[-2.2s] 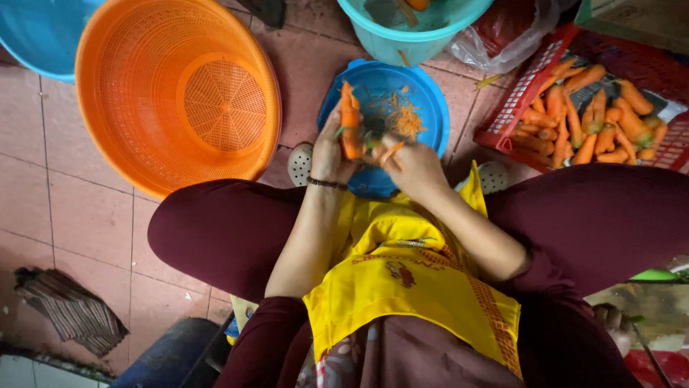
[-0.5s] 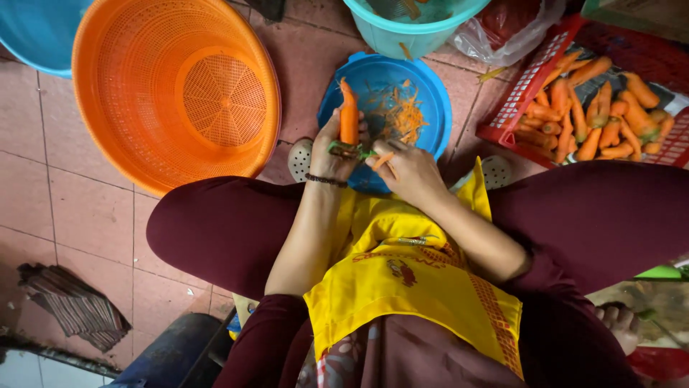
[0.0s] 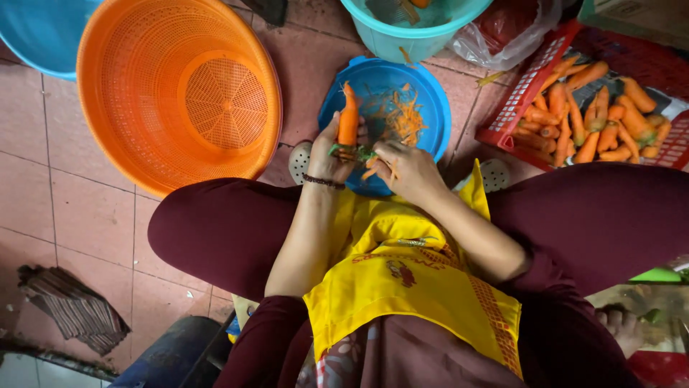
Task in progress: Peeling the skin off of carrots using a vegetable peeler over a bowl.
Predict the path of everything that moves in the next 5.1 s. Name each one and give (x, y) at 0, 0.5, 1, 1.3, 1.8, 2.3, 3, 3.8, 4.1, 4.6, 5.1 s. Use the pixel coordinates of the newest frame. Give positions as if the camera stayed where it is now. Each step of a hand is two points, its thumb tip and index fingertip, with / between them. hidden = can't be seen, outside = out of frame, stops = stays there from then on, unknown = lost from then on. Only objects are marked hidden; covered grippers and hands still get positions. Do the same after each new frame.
green-handled vegetable peeler: (355, 153) (393, 108) (371, 125) (377, 121) (386, 110) (372, 126) (370, 120) (403, 96) (402, 99) (373, 118) (401, 101)
thick carrot: (349, 120) (364, 124) (362, 120) (359, 122) (366, 128) (360, 122) (357, 119) (366, 115) (370, 121) (362, 123) (363, 120)
left hand: (337, 112)/(356, 100) (370, 145)/(359, 110) (366, 136)/(353, 126) (362, 138)/(352, 129) (368, 145)/(358, 131) (368, 139)/(354, 129) (368, 127)/(353, 122) (374, 128)/(372, 125) (368, 118)/(364, 114) (355, 116)/(360, 115) (367, 135)/(360, 121)
right hand: (373, 163)/(380, 159) (398, 123)/(401, 118) (378, 141)/(384, 136) (383, 131)/(389, 134) (392, 120)/(399, 119) (379, 138)/(385, 136) (378, 133)/(379, 133) (410, 110)/(416, 113) (408, 110)/(415, 113) (383, 131)/(388, 133) (408, 112)/(414, 114)

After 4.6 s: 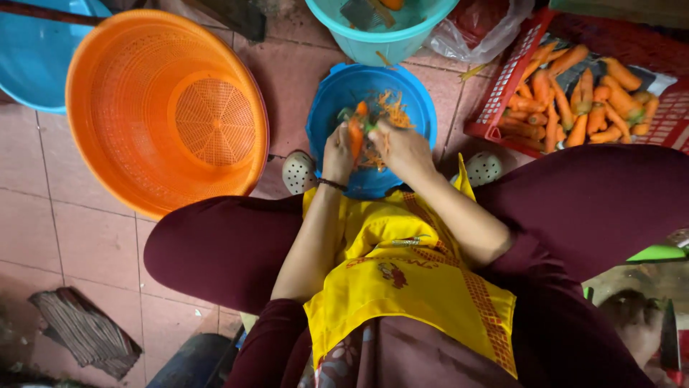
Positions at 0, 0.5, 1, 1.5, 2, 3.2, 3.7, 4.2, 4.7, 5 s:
green-handled vegetable peeler: (365, 124) (392, 105) (366, 125) (394, 108) (391, 108) (388, 106) outside (577, 105) (587, 80) (466, 93)
thick carrot: (357, 129) (359, 126) (352, 123) (358, 126) (352, 128) (369, 134) outside (388, 33) stops
slender carrot: (551, 127) (551, 127) (551, 127) (551, 127) (551, 127) (551, 127) (551, 127) (565, 99) (576, 79) (442, 114)
left hand: (348, 123)/(354, 121) (362, 140)/(353, 128) (361, 137)/(343, 127) (350, 123)/(367, 130) (337, 123)/(351, 119) (381, 155)/(372, 135) (374, 138)/(369, 124) (363, 138)/(367, 130) (370, 137)/(370, 129) (389, 138)/(396, 132)
right hand: (375, 136)/(381, 137) (399, 115)/(405, 116) (377, 135)/(382, 133) (398, 116)/(401, 115) (394, 122)/(400, 116) (374, 119)/(372, 116) outside (561, 110)/(569, 112) (556, 82)/(585, 83) (438, 104)/(451, 109)

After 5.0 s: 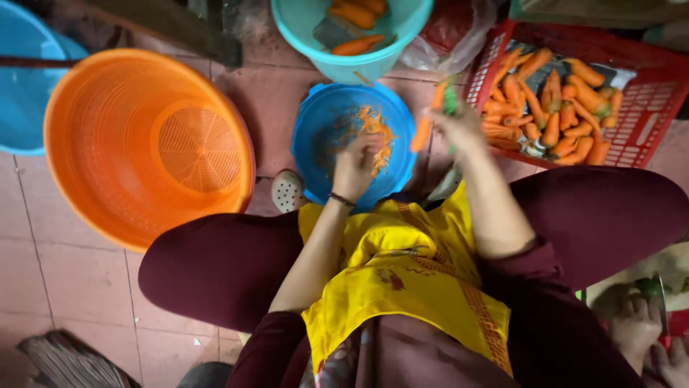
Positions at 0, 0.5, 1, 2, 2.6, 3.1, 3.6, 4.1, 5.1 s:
green-handled vegetable peeler: (450, 99) (369, 148) (381, 127) (359, 154) (383, 127) (359, 146) (377, 128) (378, 125) (384, 123)
slender carrot: (427, 121) (355, 135) (356, 137) (352, 133) (356, 141) (349, 132) (355, 138) stops
left hand: (376, 148)/(383, 141) (355, 152)/(347, 142) (345, 155)/(350, 146) (343, 150)/(343, 145) (344, 154)/(349, 148) (349, 154)/(344, 145) (348, 151)/(351, 143) (356, 153)/(352, 143) (355, 157)/(351, 145)
right hand: (423, 111)/(436, 115) (377, 160)/(380, 156) (384, 141)/(387, 134) (369, 162)/(373, 158) (388, 140)/(391, 131) (371, 158)/(376, 150) (383, 139)/(387, 131) (382, 139)/(386, 133) (386, 131)/(391, 129)

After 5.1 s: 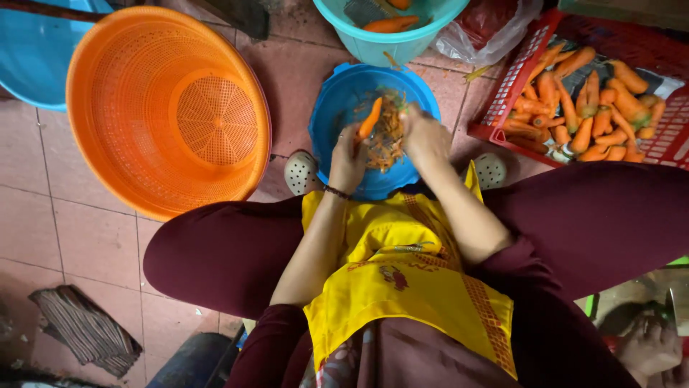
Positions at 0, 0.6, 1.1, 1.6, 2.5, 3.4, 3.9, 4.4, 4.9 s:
green-handled vegetable peeler: (401, 109) (369, 126) (405, 112) (389, 135) (392, 120) (408, 111) (408, 109) (382, 129) (367, 137)
slender carrot: (369, 121) (368, 118) (360, 133) (362, 136) (366, 134) (391, 139) (376, 131) (363, 130) (371, 123)
left hand: (368, 141)/(365, 128) (362, 137)/(364, 126) (355, 153)/(357, 139) (350, 149)/(363, 141) (359, 148)/(359, 138) (378, 157)/(380, 153) (360, 150)/(367, 143) (359, 152)/(356, 144) (353, 146)/(360, 133)
right hand: (402, 117)/(407, 116) (381, 140)/(381, 131) (410, 125)/(414, 121) (393, 149)/(397, 146) (396, 135)/(406, 135) (392, 128)/(398, 115) (415, 124)/(413, 115) (390, 140)/(392, 138) (381, 150)/(384, 143)

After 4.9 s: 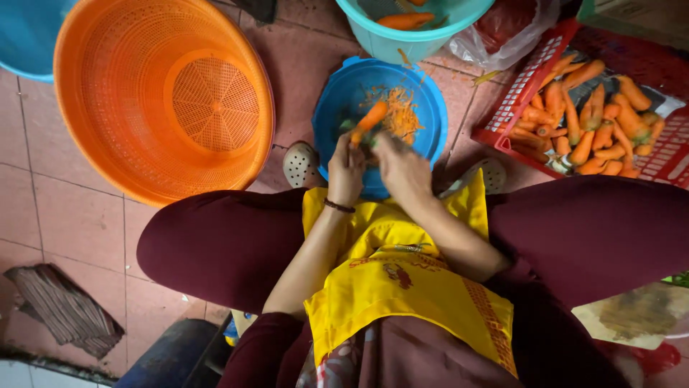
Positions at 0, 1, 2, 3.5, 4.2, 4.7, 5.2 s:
green-handled vegetable peeler: (364, 136) (408, 112) (371, 134) (370, 141) (408, 109) (396, 129) (372, 141)
slender carrot: (368, 122) (377, 134) (361, 124) (356, 123) (377, 136) (365, 126) (367, 123)
left hand: (349, 144)/(356, 131) (360, 154)/(370, 149) (358, 153)/(353, 132) (348, 153)/(357, 139) (364, 162)/(371, 153) (359, 154)/(361, 139) (357, 158)/(361, 140)
right hand: (377, 150)/(381, 143) (401, 122)/(404, 114) (387, 146)/(388, 137) (382, 150)/(383, 145) (414, 121)/(416, 112) (405, 140)/(405, 132) (388, 155)/(387, 148)

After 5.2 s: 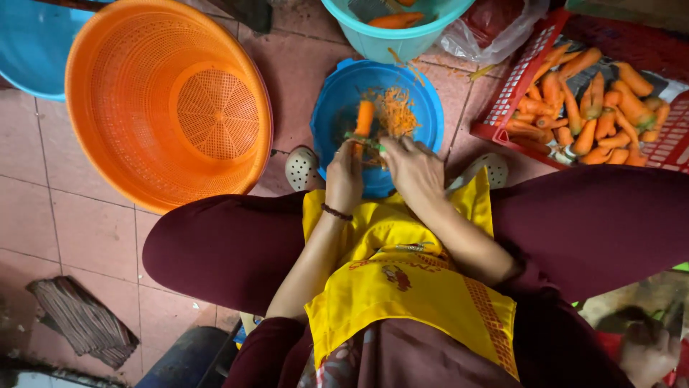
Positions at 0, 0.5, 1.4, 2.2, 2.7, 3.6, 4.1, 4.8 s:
green-handled vegetable peeler: (369, 142) (386, 127) (401, 110) (391, 115) (381, 130) (366, 151) stops
slender carrot: (364, 124) (369, 131) (376, 135) (366, 134) (364, 140) (363, 127) stops
left hand: (355, 159)/(359, 142) (357, 159)/(364, 143) (359, 159)/(368, 152) (354, 162)/(362, 154) (364, 163)/(360, 138) (360, 162)/(362, 140) (354, 154)/(360, 140) (345, 151)/(356, 140)
right hand: (386, 155)/(385, 148) (397, 134)/(396, 127) (410, 122)/(409, 115) (401, 129)/(400, 118) (385, 138)/(390, 125) (388, 166)/(384, 156) (390, 156)/(386, 148) (379, 159)/(379, 149)

